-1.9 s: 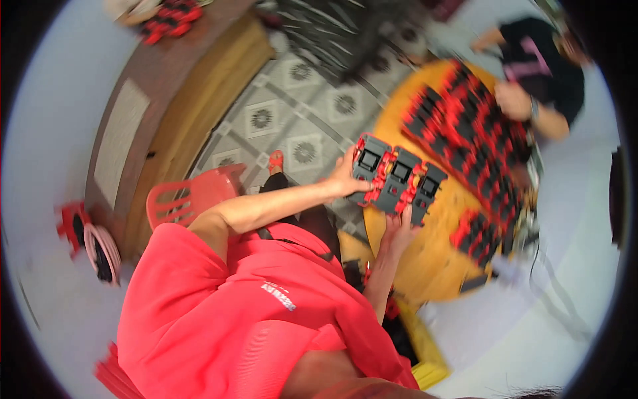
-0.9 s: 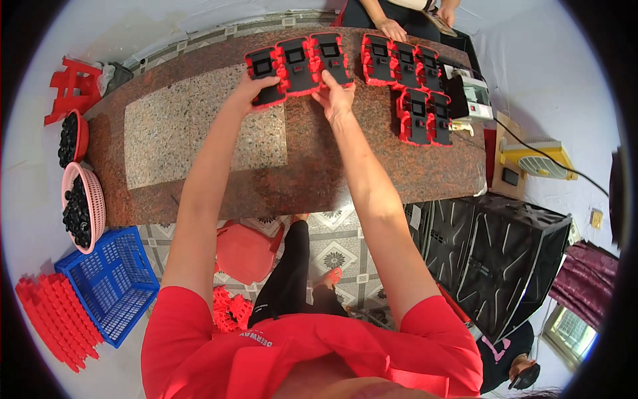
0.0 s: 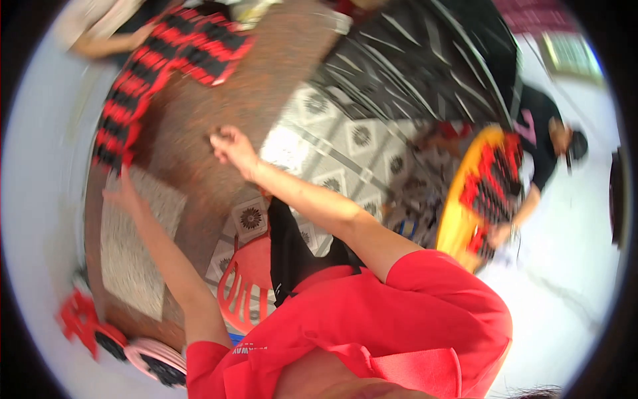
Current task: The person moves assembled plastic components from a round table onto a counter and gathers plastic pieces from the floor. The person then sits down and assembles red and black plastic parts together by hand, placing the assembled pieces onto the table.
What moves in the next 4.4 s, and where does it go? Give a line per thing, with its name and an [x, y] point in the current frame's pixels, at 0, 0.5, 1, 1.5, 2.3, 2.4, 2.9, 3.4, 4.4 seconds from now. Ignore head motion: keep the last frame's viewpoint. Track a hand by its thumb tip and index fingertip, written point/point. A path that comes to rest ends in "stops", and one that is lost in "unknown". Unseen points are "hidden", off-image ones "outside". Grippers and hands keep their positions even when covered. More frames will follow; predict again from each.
second set of three red-and-black toy car bodies: [481, 240] [481, 240] [481, 240] [482, 238] [473, 240] [465, 232] [237, 178] [162, 132] [167, 131]
left hand: [119, 173]/[99, 194] [408, 227]/[400, 200] [476, 246]/[463, 222] [474, 243]/[464, 218] [458, 248]/[454, 218] [445, 245]/[437, 214] [242, 208]/[207, 195] [163, 159]/[147, 153] [372, 207]/[348, 186]
right hand: [203, 142]/[209, 134] [437, 241]/[435, 236] [486, 251]/[478, 259] [483, 246]/[473, 242] [469, 246]/[470, 241] [463, 234]/[464, 226] [268, 148]/[274, 131] [185, 106]/[197, 94] [402, 227]/[401, 219]

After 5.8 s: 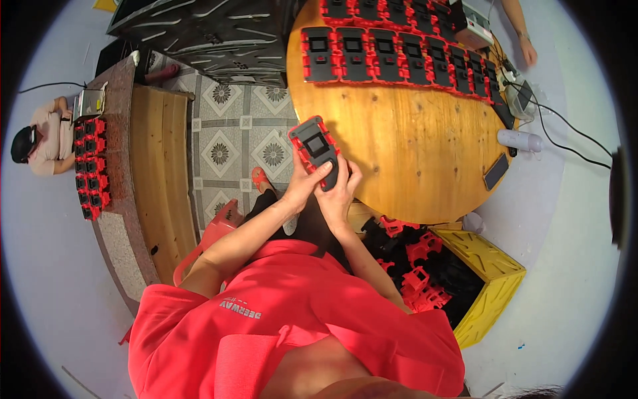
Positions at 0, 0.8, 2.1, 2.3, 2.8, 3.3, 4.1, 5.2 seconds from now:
single red-and-black toy car body: [316, 150] [286, 63] [287, 64] [281, 60] [283, 63] [158, 154] [111, 250] [108, 237]
pair of red-and-black toy car bodies: [336, 55] [336, 55] [338, 65] [337, 66] [335, 66] [192, 116] [107, 225] [103, 217]
left hand: [330, 164]/[306, 139] [293, 65]/[282, 59] [290, 69]/[277, 57] [286, 64]/[272, 54] [287, 66]/[272, 54] [163, 161]/[155, 152] [111, 249]/[115, 248] [90, 242]/[96, 251]
right hand: [319, 177]/[342, 154] [369, 67]/[361, 75] [362, 84]/[357, 87] [363, 85]/[358, 87] [359, 84]/[354, 86] [218, 109]/[221, 105] [107, 217]/[112, 213] [154, 197]/[163, 189]

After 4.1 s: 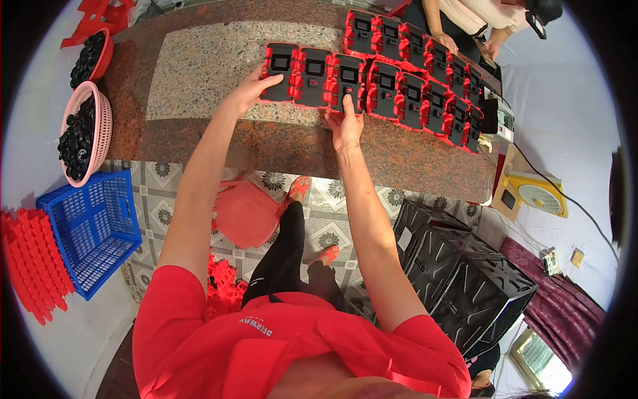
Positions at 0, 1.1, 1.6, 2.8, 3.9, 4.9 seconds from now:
single red-and-black toy car body: [280, 72] [313, 80] stops
pair of red-and-black toy car bodies: [331, 81] [356, 89] stops
third set of three red-and-black toy car bodies: [391, 369] [391, 369] [391, 369] [389, 369] [442, 170] [450, 168]
left hand: [284, 75]/[276, 64] [310, 13]/[281, 6] [384, 298]/[394, 283] [383, 370]/[399, 353] [430, 183]/[409, 145] [385, 343]/[392, 323]
right hand: [348, 96]/[346, 98] [357, 232]/[356, 227] [364, 321]/[362, 313] [379, 375]/[377, 373] [454, 180]/[454, 181] [374, 357]/[374, 355]

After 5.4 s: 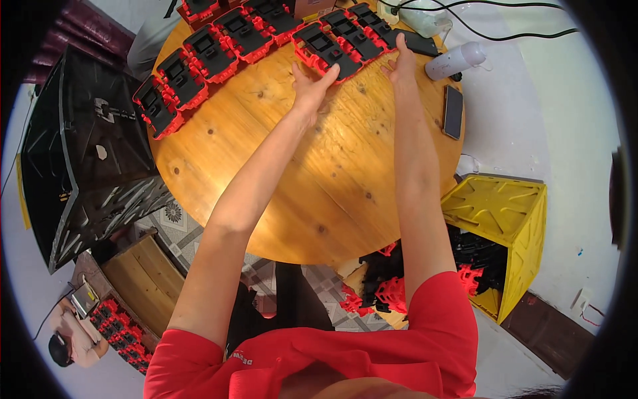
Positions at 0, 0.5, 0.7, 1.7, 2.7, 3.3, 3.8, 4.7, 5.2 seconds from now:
fourth set of three red-and-black toy car bodies: [348, 39] [344, 63] [297, 115] [163, 367] [163, 366] [163, 366] hidden hidden hidden
red plastic chair: [248, 366] [248, 366] [248, 366] [248, 366] [258, 353] [263, 353] [253, 334] hidden hidden
left hand: [338, 68]/[293, 68] [335, 90]/[288, 73] [302, 153]/[256, 124] [180, 370]/[180, 368] [272, 382]/[272, 385] [254, 370]/[252, 368] [237, 326]/[220, 320] [270, 269]/[268, 262] [305, 247]/[305, 238]
right hand: [397, 35]/[406, 50] [378, 63]/[384, 63] [355, 112]/[364, 104] [157, 347]/[150, 331] [267, 299]/[269, 290] [337, 294]/[335, 285] [336, 295]/[336, 289] [324, 278]/[327, 271] [366, 285]/[371, 285]

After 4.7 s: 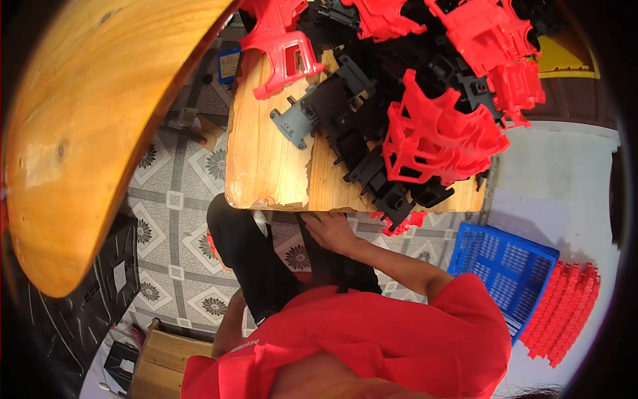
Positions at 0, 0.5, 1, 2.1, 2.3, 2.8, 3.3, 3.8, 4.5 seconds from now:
red plastic car shell: [281, 50] [281, 50] [289, 24] [270, 273] [264, 269] [278, 266] [279, 274] [299, 290] [342, 266]
black plastic chassis: hidden hidden hidden [397, 187] [386, 184] [308, 286] [296, 284] [303, 286] [349, 257]
left hand: [260, 269]/[255, 260] [208, 213]/[198, 200] [295, 48]/[247, 16] [253, 301]/[236, 237] [219, 285]/[229, 232] [241, 272]/[239, 220] [246, 286]/[231, 217] [277, 296]/[246, 239] [294, 283]/[260, 200]
right hand: [311, 230]/[303, 216] [347, 184]/[356, 174] [347, 179]/[356, 163] [392, 194]/[392, 182] [388, 195]/[388, 183] [335, 285]/[323, 293] [321, 287]/[308, 298] [306, 276]/[291, 224] [385, 282]/[396, 198]

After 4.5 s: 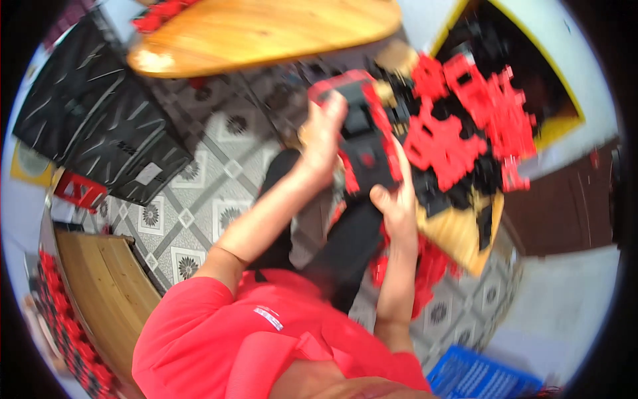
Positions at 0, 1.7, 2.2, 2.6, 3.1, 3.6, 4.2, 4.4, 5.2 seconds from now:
red plastic car shell: [444, 145] [444, 145] [443, 143] [480, 125] [397, 123] [300, 142] [286, 176] [301, 185] [319, 144]
red plastic car shell: hidden hidden hidden [430, 161] [363, 189] [311, 221] stops
black plastic chassis: hidden hidden hidden hidden hidden [411, 188] [392, 180] [390, 179] [367, 151]
left hand: [337, 97]/[339, 84] [321, 18]/outside [423, 154]/[412, 118] [395, 131]/[394, 109] [362, 168]/[345, 117] [277, 142]/[306, 132] [255, 170]/[301, 156] [271, 174]/[310, 164] [305, 147]/[295, 117]
right hand: [376, 177]/[398, 137] [432, 167]/[448, 159] [465, 146]/[477, 142] [490, 148]/[499, 150] [397, 153]/[415, 160] [397, 211]/[417, 197] [401, 193]/[405, 184] [415, 174]/[417, 161] [373, 179]/[384, 171]

